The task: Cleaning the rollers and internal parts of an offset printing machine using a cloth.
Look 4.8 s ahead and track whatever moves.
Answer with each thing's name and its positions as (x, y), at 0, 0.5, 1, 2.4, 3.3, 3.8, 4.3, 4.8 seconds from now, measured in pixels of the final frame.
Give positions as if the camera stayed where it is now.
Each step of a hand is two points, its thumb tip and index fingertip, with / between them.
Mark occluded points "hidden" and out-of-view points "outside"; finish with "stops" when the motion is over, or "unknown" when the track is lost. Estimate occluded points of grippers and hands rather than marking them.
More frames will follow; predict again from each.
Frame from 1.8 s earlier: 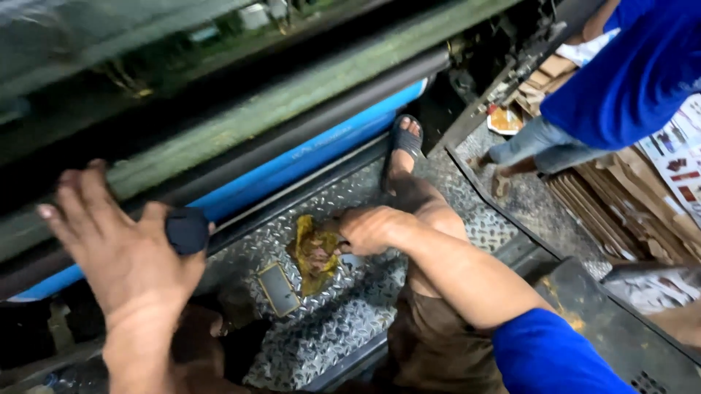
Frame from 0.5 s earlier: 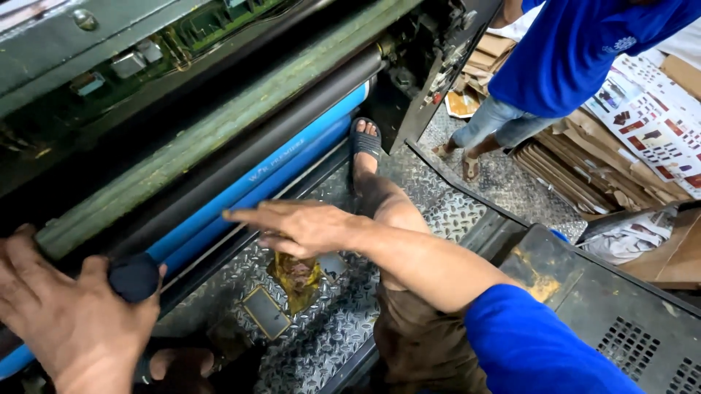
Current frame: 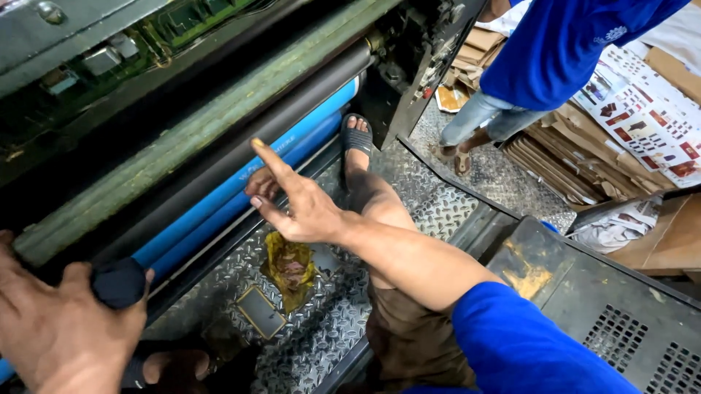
left hand: (138, 275)/(71, 278) (133, 278)/(71, 288) (133, 278)/(71, 290) (134, 283)/(72, 295) (134, 283)/(70, 294) (133, 280)/(70, 296) (134, 282)/(71, 291) (135, 277)/(75, 290)
right hand: (256, 202)/(256, 145) (296, 261)/(266, 248) (305, 243)/(292, 245) (311, 245)/(303, 244) (313, 243)/(299, 242) (316, 243)/(318, 240) (309, 246)/(283, 236) (312, 246)/(282, 237)

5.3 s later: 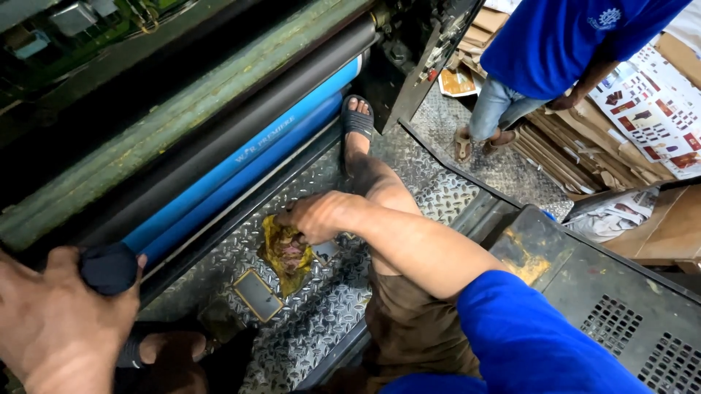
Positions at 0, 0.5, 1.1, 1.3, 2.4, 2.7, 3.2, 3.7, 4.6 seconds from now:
left hand: (130, 260)/(68, 272) (129, 257)/(65, 271) (130, 258)/(68, 273) (131, 259)/(67, 268) (128, 266)/(60, 270) (118, 269)/(59, 272) (117, 257)/(60, 261) (133, 250)/(64, 258) (133, 250)/(61, 267)
right hand: (310, 230)/(293, 221) (315, 230)/(300, 220) (314, 227)/(290, 220) (314, 225)/(308, 220) (308, 229)/(286, 222) (304, 232)/(297, 221) (291, 240)/(275, 223) (295, 237)/(280, 219) (295, 242)/(282, 221)

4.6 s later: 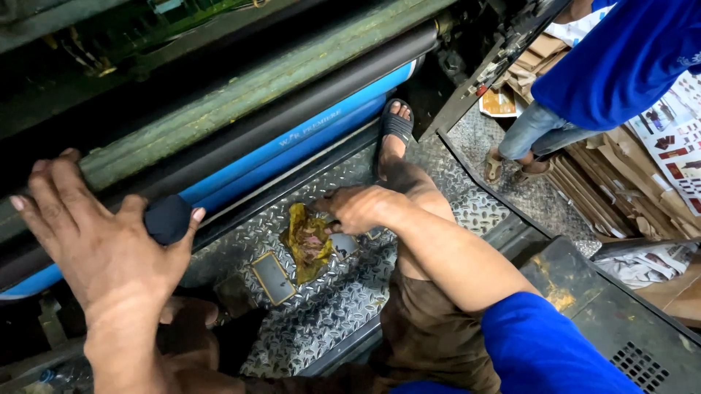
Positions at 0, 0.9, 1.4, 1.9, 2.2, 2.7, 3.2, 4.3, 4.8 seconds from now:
right hand: (331, 230)/(321, 208) (333, 227)/(342, 218) (332, 230)/(326, 212) (330, 231)/(320, 210) (330, 232)/(322, 210) (329, 229)/(345, 220) (328, 228)/(321, 209) stops

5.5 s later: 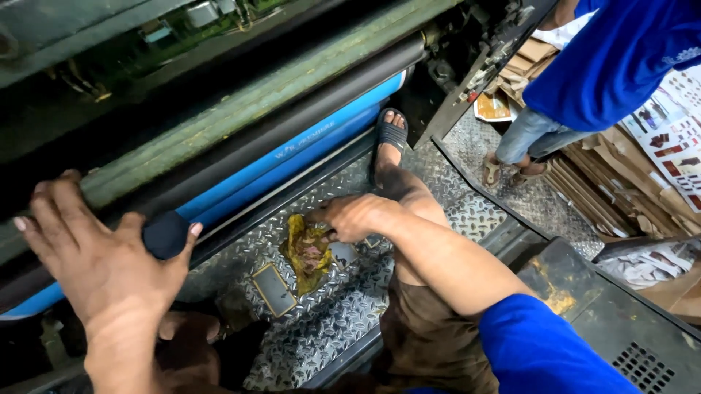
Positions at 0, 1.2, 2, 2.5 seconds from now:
dark wadded cloth: (165, 234) (127, 228) stops
left hand: (189, 225)/(126, 229) (158, 227)/(92, 212) stops
right hand: (322, 240)/(319, 222) (303, 232)/(300, 210) (301, 234)/(294, 212) (300, 243)/(301, 219)

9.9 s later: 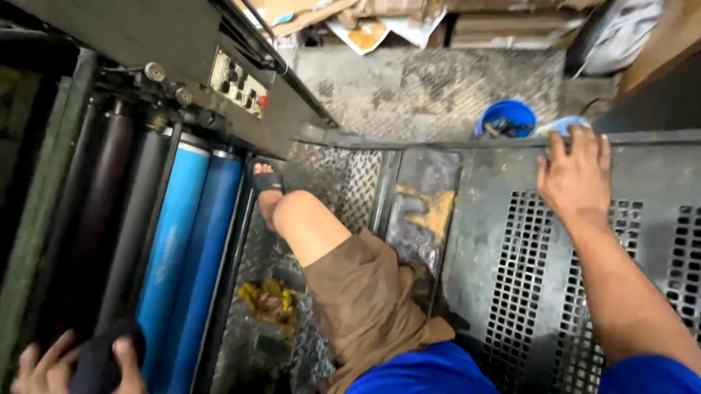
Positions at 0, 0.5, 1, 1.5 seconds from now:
dark wadded cloth: (104, 359) (131, 310) (230, 214) (309, 153)
left hand: (121, 340)/(88, 356) (172, 284)/(154, 274) (248, 229)/(217, 199) (327, 157)/(304, 148)
right hand: (543, 160)/(557, 132) (484, 145)/(501, 125) (500, 157)/(509, 134) (683, 207)/outside

